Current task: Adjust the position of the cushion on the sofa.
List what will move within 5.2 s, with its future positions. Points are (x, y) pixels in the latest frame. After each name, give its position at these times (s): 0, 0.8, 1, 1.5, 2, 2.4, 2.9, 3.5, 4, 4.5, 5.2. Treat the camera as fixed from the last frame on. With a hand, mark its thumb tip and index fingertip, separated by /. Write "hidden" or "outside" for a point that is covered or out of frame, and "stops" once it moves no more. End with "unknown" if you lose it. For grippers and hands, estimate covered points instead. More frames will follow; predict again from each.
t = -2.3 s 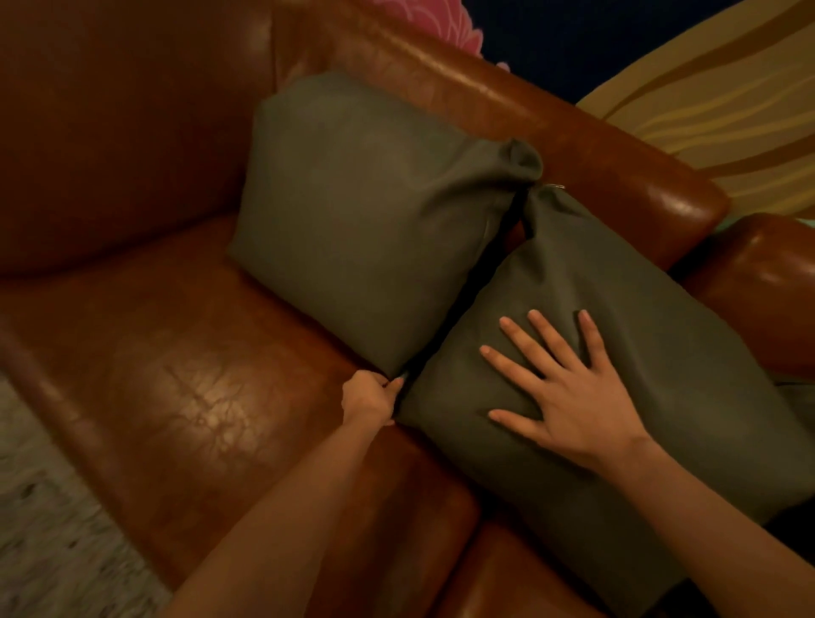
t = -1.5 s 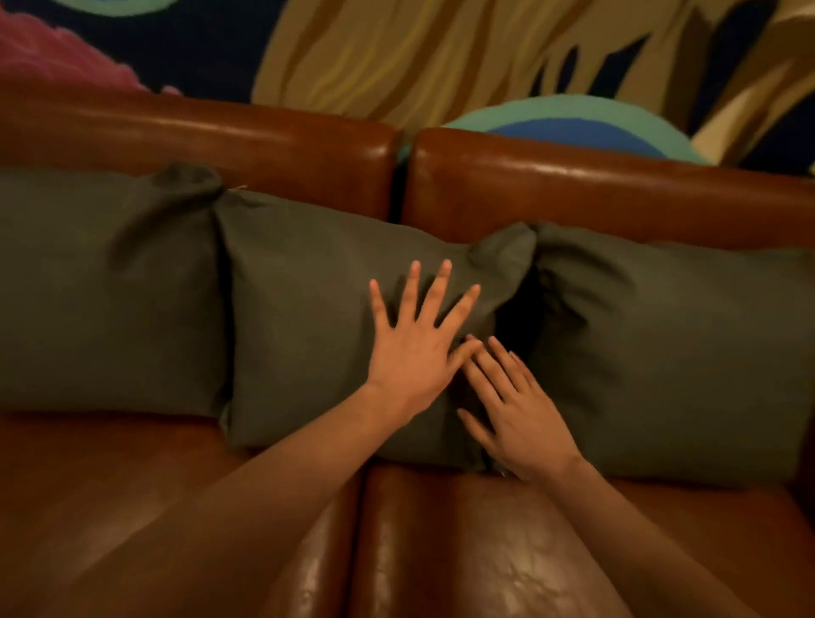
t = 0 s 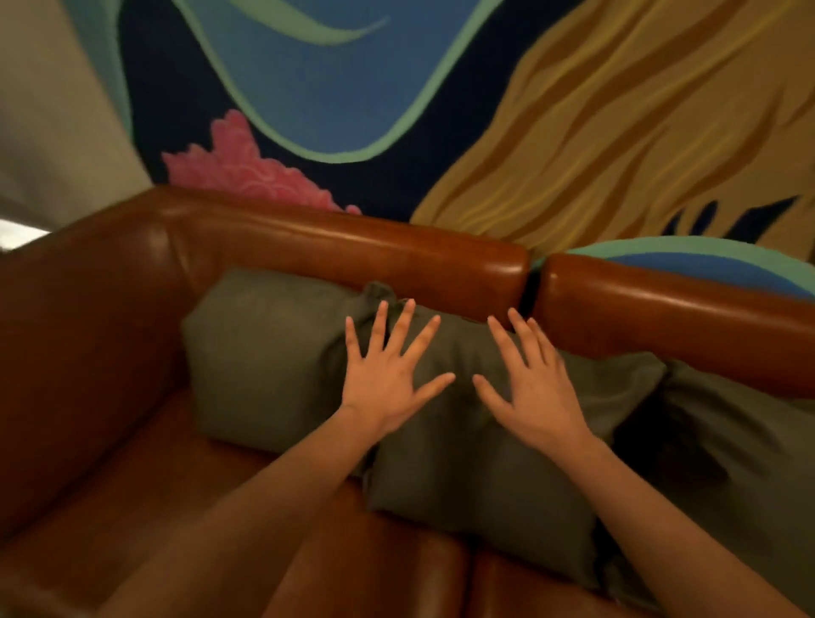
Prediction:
dark green cushion: (270, 359) (285, 367) (293, 368) (292, 363) (292, 366) (301, 368) (296, 363) (286, 352) (283, 350) (282, 348) (272, 353)
left hand: (451, 373)/(435, 311) (224, 289)/(213, 266) (286, 307)/(282, 263) (313, 298)/(317, 274) (287, 275)/(296, 259) (202, 310)/(213, 305) (208, 321)/(222, 319) (202, 279)/(208, 282) (209, 278)/(199, 284) (212, 252)/(211, 268) (203, 254)/(201, 267)
right hand: (475, 378)/(493, 318) (282, 313)/(311, 274) (365, 308)/(373, 267) (395, 284)/(382, 276) (364, 283)/(347, 255) (206, 301)/(237, 265) (199, 304)/(228, 262) (209, 306)/(241, 266) (207, 307)/(238, 264) (211, 304)/(241, 261) (213, 306)/(248, 265)

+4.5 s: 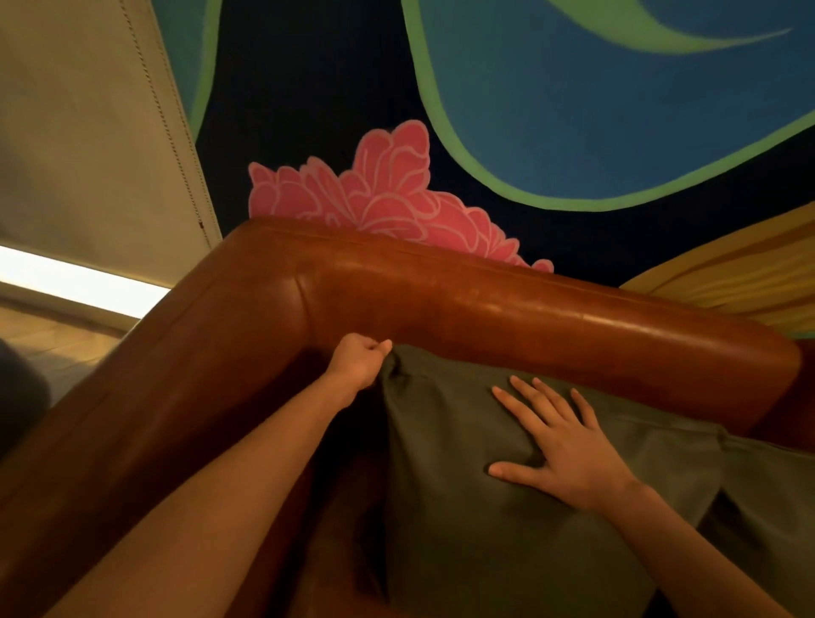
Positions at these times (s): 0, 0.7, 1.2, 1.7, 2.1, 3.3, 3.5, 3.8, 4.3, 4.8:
dark green cushion: (535, 491) (524, 500) (523, 505) (534, 508) (533, 518) (536, 506) (557, 520) (568, 526) (568, 526) (535, 481)
left hand: (387, 338)/(388, 362) (401, 353)/(397, 373) (398, 357)/(387, 370) (606, 464)/(568, 404) (710, 473)/(671, 419) (659, 434)/(648, 406) (679, 470)/(633, 402) (619, 525)/(563, 441) (387, 600)/(361, 550) (361, 563)/(359, 518)
right hand: (493, 467)/(500, 381) (495, 469)/(500, 382) (504, 485)/(508, 399) (662, 506)/(660, 433) (756, 480)/(729, 462) (722, 449)/(715, 429) (725, 468)/(714, 400) (693, 522)/(676, 443) outside/(471, 579) (482, 580)/(446, 519)

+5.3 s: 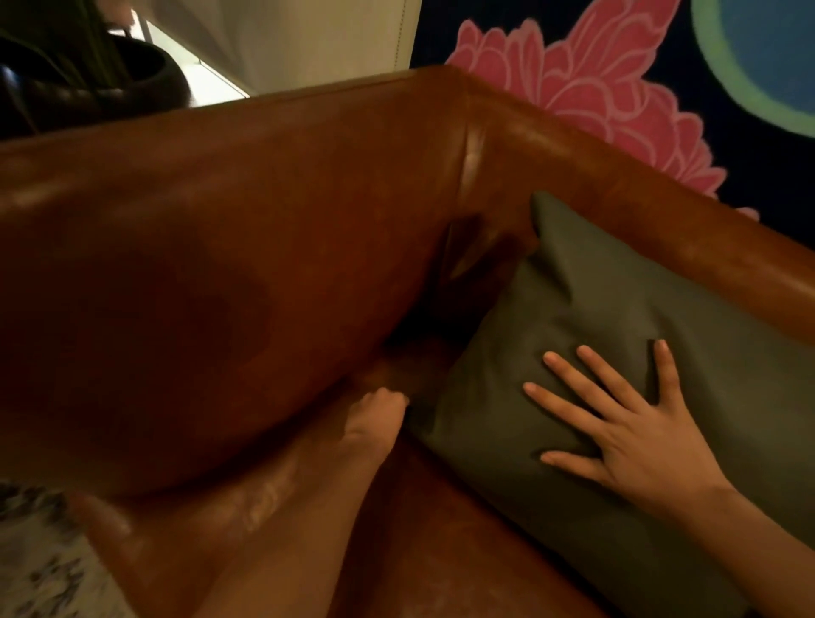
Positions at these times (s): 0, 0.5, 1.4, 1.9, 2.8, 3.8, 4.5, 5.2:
dark green cushion: (630, 420) (627, 446) (576, 383) (574, 379) (601, 417) (600, 406) (598, 408) (604, 418)
left hand: (386, 406)/(403, 403) (764, 414)/(736, 320) (703, 564)/(772, 506) (724, 593)/(795, 530) (611, 355)/(543, 244) (621, 387)/(644, 331) (627, 389)/(628, 313) (603, 307)/(533, 232)
right hand: (545, 448)/(529, 375) (744, 539)/(738, 453) outside outside (731, 435)/outside (650, 405)/(687, 351) (684, 404)/(730, 360) (786, 429)/outside

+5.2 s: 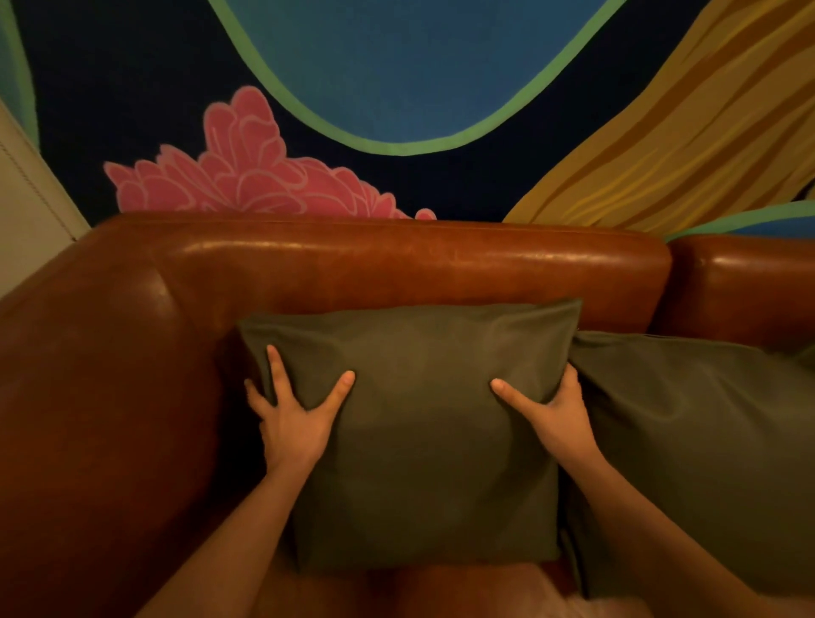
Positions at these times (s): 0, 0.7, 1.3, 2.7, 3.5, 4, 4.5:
dark green cushion: (420, 433) (411, 422) (399, 434) (391, 431) stops
dark green cushion: (700, 465) (700, 465) (700, 465) (700, 465) (700, 465) (694, 450) (675, 438)
left hand: (351, 374)/(269, 343) (333, 364)/(234, 316) (389, 434)/(373, 374) (484, 468)/(458, 365) outside/(797, 416) (810, 522)/(726, 401) (758, 475)/(695, 379)
right hand: (495, 385)/(546, 355) (502, 372)/(519, 349) (405, 418)/(416, 360) (512, 442)/(522, 372) outside (749, 481)/(739, 403) (721, 447)/(715, 378)

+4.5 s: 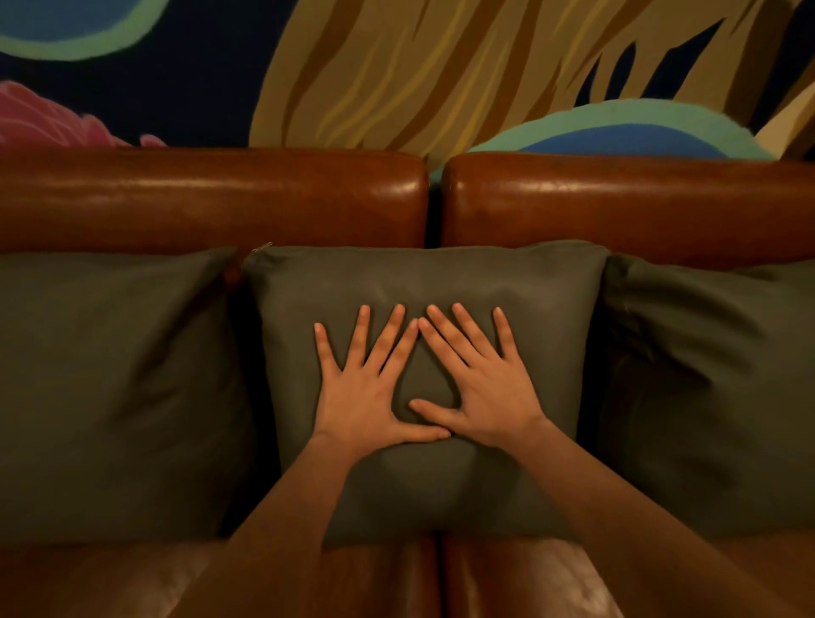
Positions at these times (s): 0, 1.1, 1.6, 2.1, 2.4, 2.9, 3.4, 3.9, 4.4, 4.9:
dark green cushion: (427, 389) (427, 401) (424, 406) (427, 400) (427, 411) (427, 404) (426, 402) (425, 405) (425, 403) (429, 399)
left hand: (448, 425)/(411, 320) (373, 388)/(340, 322) (343, 382)/(243, 345) (337, 344)/(264, 328) (364, 354)/(324, 301) (410, 356)/(396, 298) (403, 367)/(373, 289) (333, 366)/(241, 330) (337, 353)/(268, 325) (338, 370)/(266, 337)
right hand: (414, 397)/(425, 318) (520, 386)/(521, 329) (522, 387)/(575, 341) (526, 333)/(559, 326) (518, 335)/(554, 289) (401, 369)/(408, 305) (459, 351)/(455, 293) (541, 366)/(596, 337) (524, 357)/(541, 340) (537, 374)/(548, 347)

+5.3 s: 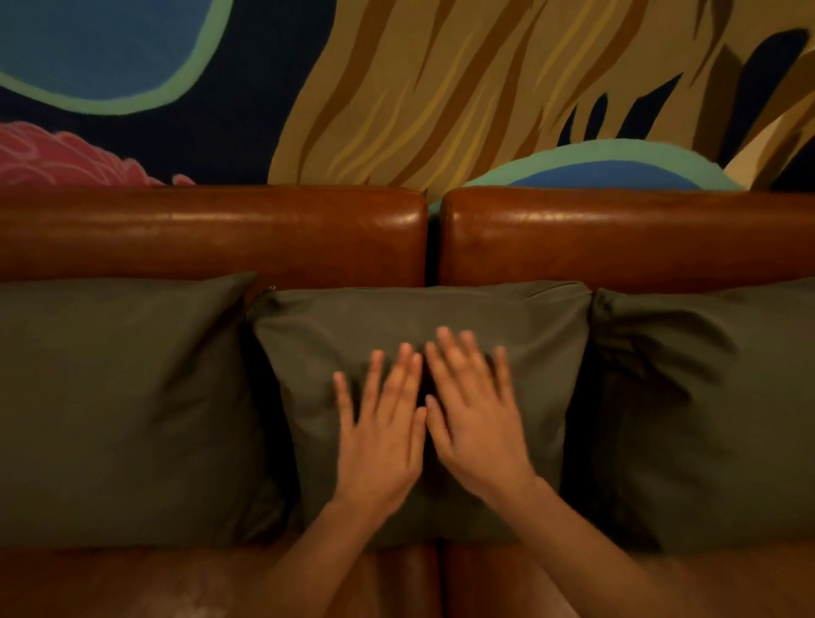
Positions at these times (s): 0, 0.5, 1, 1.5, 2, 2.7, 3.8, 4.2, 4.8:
dark green cushion: (427, 414) (428, 405) (428, 411) (423, 413) (378, 417) stops
left hand: (422, 403)/(405, 353) (412, 367)/(404, 323) (387, 393)/(370, 334) (414, 419)/(376, 349) (778, 436)/(719, 340) (784, 393)/(746, 341) (755, 345)/(673, 295) (763, 362)/(706, 308) (729, 356)/(664, 303)
right hand: (432, 395)/(438, 339) (424, 372)/(426, 324) (467, 377)/(469, 329) (545, 393)/(559, 338) (800, 428)/outside (797, 380)/(791, 329) (813, 334)/(809, 290) (814, 351)/(803, 301) outside

